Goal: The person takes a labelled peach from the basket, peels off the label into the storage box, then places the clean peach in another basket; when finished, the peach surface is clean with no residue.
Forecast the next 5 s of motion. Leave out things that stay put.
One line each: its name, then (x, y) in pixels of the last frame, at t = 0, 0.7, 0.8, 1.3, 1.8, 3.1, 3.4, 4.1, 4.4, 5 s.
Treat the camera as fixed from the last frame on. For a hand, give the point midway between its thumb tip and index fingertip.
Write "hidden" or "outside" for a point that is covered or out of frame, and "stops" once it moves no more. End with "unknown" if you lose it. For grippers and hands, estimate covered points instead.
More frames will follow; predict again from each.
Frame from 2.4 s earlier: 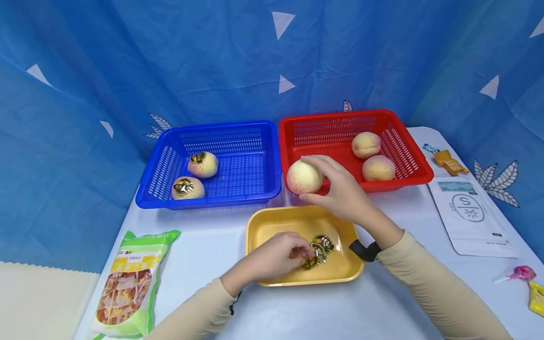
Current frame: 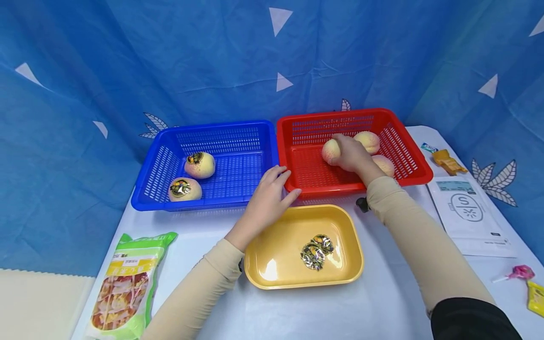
left hand: (295, 181) (267, 176) (251, 176) (171, 180) (161, 192) (157, 192) (156, 192) unknown
right hand: (332, 147) (326, 143) (321, 143) (266, 162) (208, 177) (190, 181) (186, 181) (186, 182) (180, 170) (177, 185)

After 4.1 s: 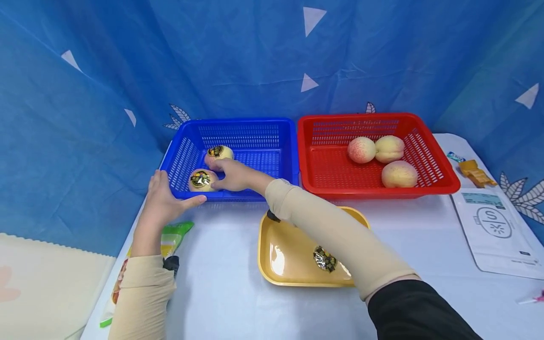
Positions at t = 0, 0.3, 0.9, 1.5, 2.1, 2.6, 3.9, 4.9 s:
large pink and yellow peach: (203, 181) (203, 181) (202, 181) (203, 180) (204, 181) (205, 180) (226, 166) (267, 173)
round black and gold label: (201, 178) (201, 178) (200, 179) (201, 178) (201, 180) (200, 182) (224, 166) (264, 177)
right hand: (206, 175) (202, 162) (197, 177) (198, 179) (199, 176) (199, 180) (221, 163) (260, 173)

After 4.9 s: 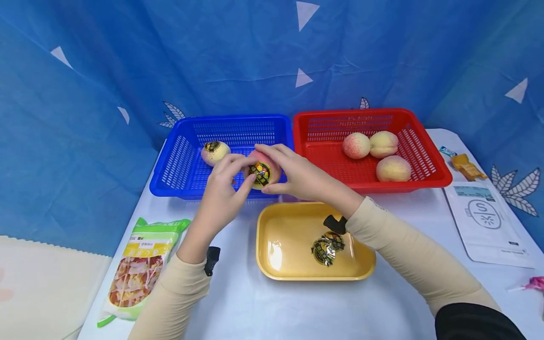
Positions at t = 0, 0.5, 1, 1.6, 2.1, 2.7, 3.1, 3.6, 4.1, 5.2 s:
large pink and yellow peach: (264, 170) (267, 167) (281, 169) (326, 160) (345, 159) (357, 161) (366, 158) (366, 160) (372, 159) (365, 160)
round black and gold label: (261, 174) (266, 175) (275, 179) (320, 241) (319, 248) (305, 237) (303, 234) (305, 234) (318, 247) (316, 250)
left hand: (254, 169) (259, 175) (269, 179) (318, 243) (318, 250) (307, 236) (306, 235) (304, 239) (316, 243) (309, 177)
right hand: (257, 169) (263, 169) (276, 169) (321, 158) (341, 159) (354, 158) (363, 156) (365, 158) (370, 158) (360, 157)

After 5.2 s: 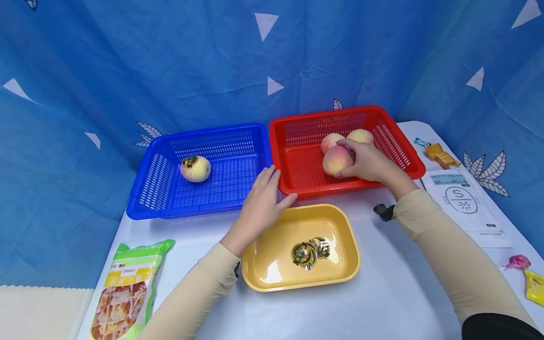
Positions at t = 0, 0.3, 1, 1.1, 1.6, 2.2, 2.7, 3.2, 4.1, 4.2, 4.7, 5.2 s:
large pink and yellow peach: (337, 161) (335, 164) (332, 175) stops
yellow peach with pink tip: (196, 169) (196, 169) (196, 169) (196, 169) (196, 169) (191, 168) (192, 168) (194, 173) (189, 172) (190, 169) (212, 165) (239, 170)
round black and gold label: (190, 161) (190, 161) (190, 161) (190, 161) (190, 161) (189, 161) (191, 162) (193, 172) (186, 170) (187, 166) (210, 165) (238, 174)
left hand: (288, 182) (289, 181) (222, 182) (200, 185) (154, 192) unknown
right hand: (337, 158) (335, 160) (296, 148) (279, 149) (198, 158) (186, 160) (189, 162) (191, 172) (185, 171) (185, 168) (207, 164) (234, 170)

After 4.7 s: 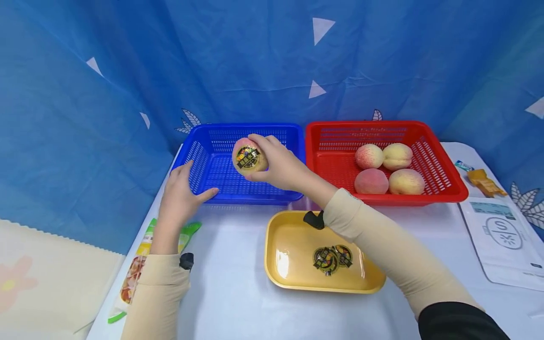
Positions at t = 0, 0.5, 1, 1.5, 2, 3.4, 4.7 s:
yellow peach with pink tip: (249, 158) (275, 166) (286, 168) (297, 170) (309, 172) (356, 168) (337, 168)
round black and gold label: (247, 158) (273, 169) (286, 171) (297, 176) (310, 181) (324, 263) (322, 265)
left hand: (201, 173) (262, 169) (277, 171) (288, 174) (303, 180) (322, 256) (315, 187)
right hand: (245, 156) (270, 165) (281, 167) (292, 170) (307, 171) (354, 169) (335, 166)

